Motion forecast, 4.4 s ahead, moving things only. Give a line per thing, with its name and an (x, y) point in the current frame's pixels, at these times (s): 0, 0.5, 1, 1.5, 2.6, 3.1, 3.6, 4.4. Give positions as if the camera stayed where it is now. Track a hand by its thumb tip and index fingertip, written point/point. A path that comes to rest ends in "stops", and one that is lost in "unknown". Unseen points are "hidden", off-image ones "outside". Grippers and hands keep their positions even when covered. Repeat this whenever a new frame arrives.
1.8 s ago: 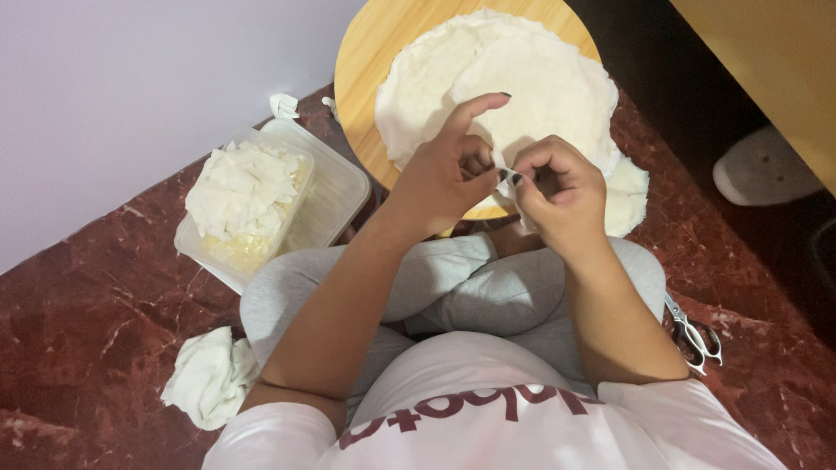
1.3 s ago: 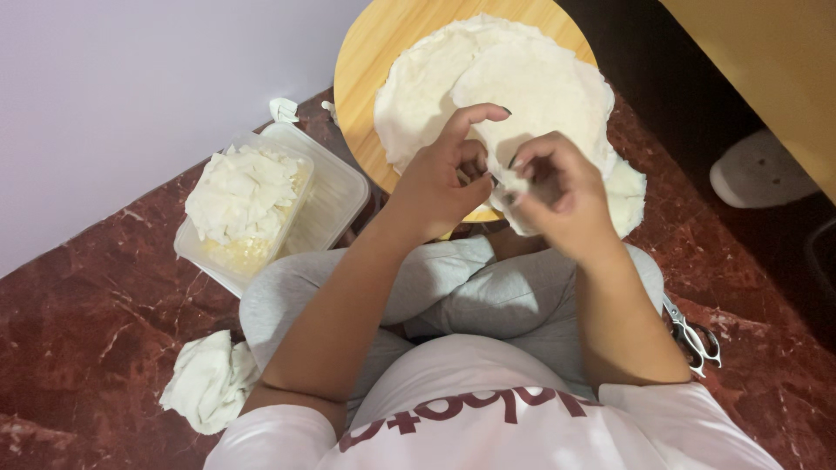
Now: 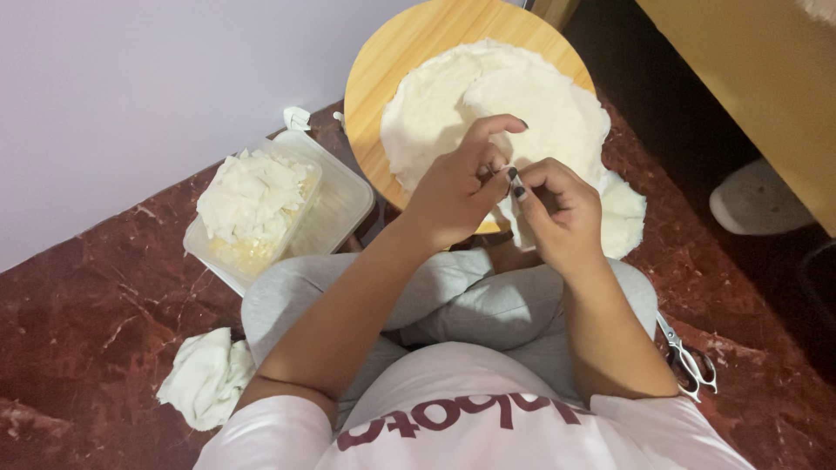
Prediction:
thin white spring roll wrapper: (536, 131) (546, 167) (534, 180) (532, 156) (533, 154) (532, 160) (532, 166) (533, 168)
left hand: (509, 181)/(520, 126) (534, 144)/(560, 97) (522, 164)/(540, 114) (526, 163)/(532, 122) (538, 145)/(530, 145) (521, 148)/(519, 154) (524, 159)/(521, 167) (525, 158)/(508, 158)
right hand: (519, 195)/(519, 191) (550, 160)/(542, 155) (535, 171)/(532, 170) (536, 168)/(537, 162) (545, 157)/(543, 159) (552, 149)/(552, 147) (555, 155)/(553, 153) (556, 162)/(556, 164)

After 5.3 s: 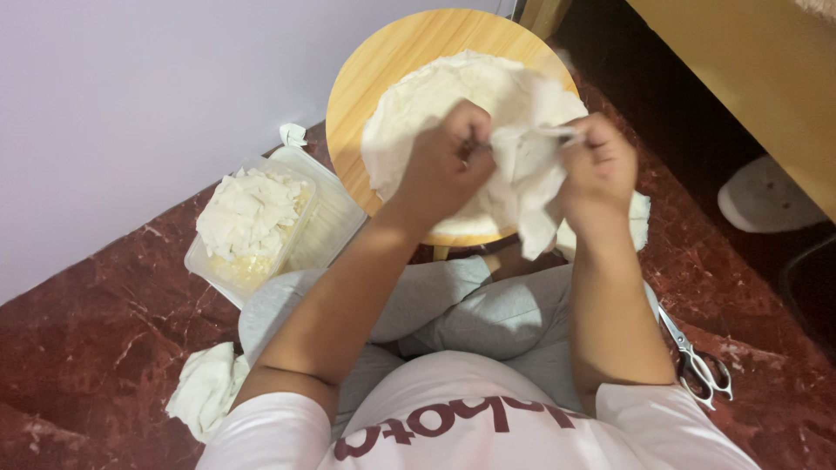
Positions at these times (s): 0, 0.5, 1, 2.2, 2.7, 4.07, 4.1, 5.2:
thin white spring roll wrapper: (520, 163) (532, 184) (573, 219) (572, 233) (554, 138) (506, 204) (507, 205) (508, 175)
thin white spring roll wrapper: hidden hidden hidden hidden (672, 135) hidden hidden (638, 174)
left hand: (488, 154)/(480, 141) (534, 146)/(522, 110) (594, 146)/(588, 137) (625, 146)/(611, 134) (502, 87)/(500, 105) (499, 149)/(500, 128) (504, 148)/(506, 128) (443, 116)/(446, 116)
right hand: (564, 145)/(559, 132) (559, 163)/(556, 168) (605, 148)/(607, 153) (639, 147)/(638, 139) (755, 120)/(741, 126) (536, 163)/(548, 126) (540, 166)/(552, 124) (719, 141)/(711, 154)

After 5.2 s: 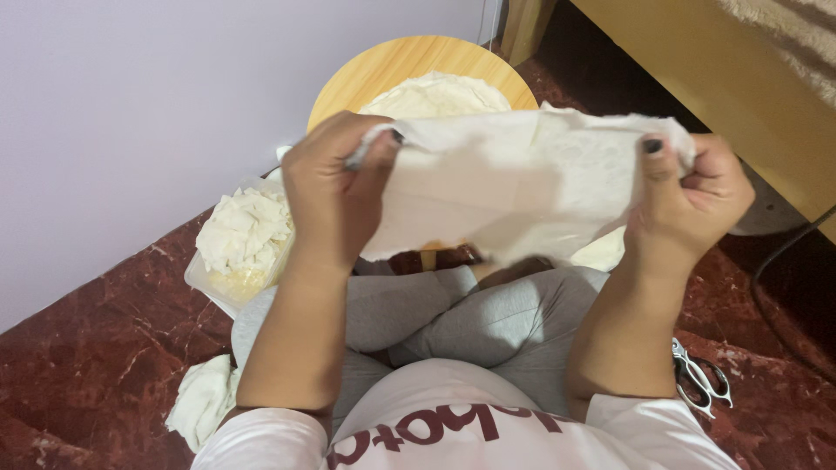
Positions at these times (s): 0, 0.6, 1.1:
thin white spring roll wrapper: (464, 183) (249, 145) (324, 203)
thin white spring roll wrapper: (581, 176) (676, 175) (612, 187)
left hand: (393, 130)/(396, 130) (142, 100)/(176, 136) (250, 145)/(258, 161)
right hand: (661, 144)/(660, 157) (813, 122)/(796, 128) (672, 142)/(664, 148)

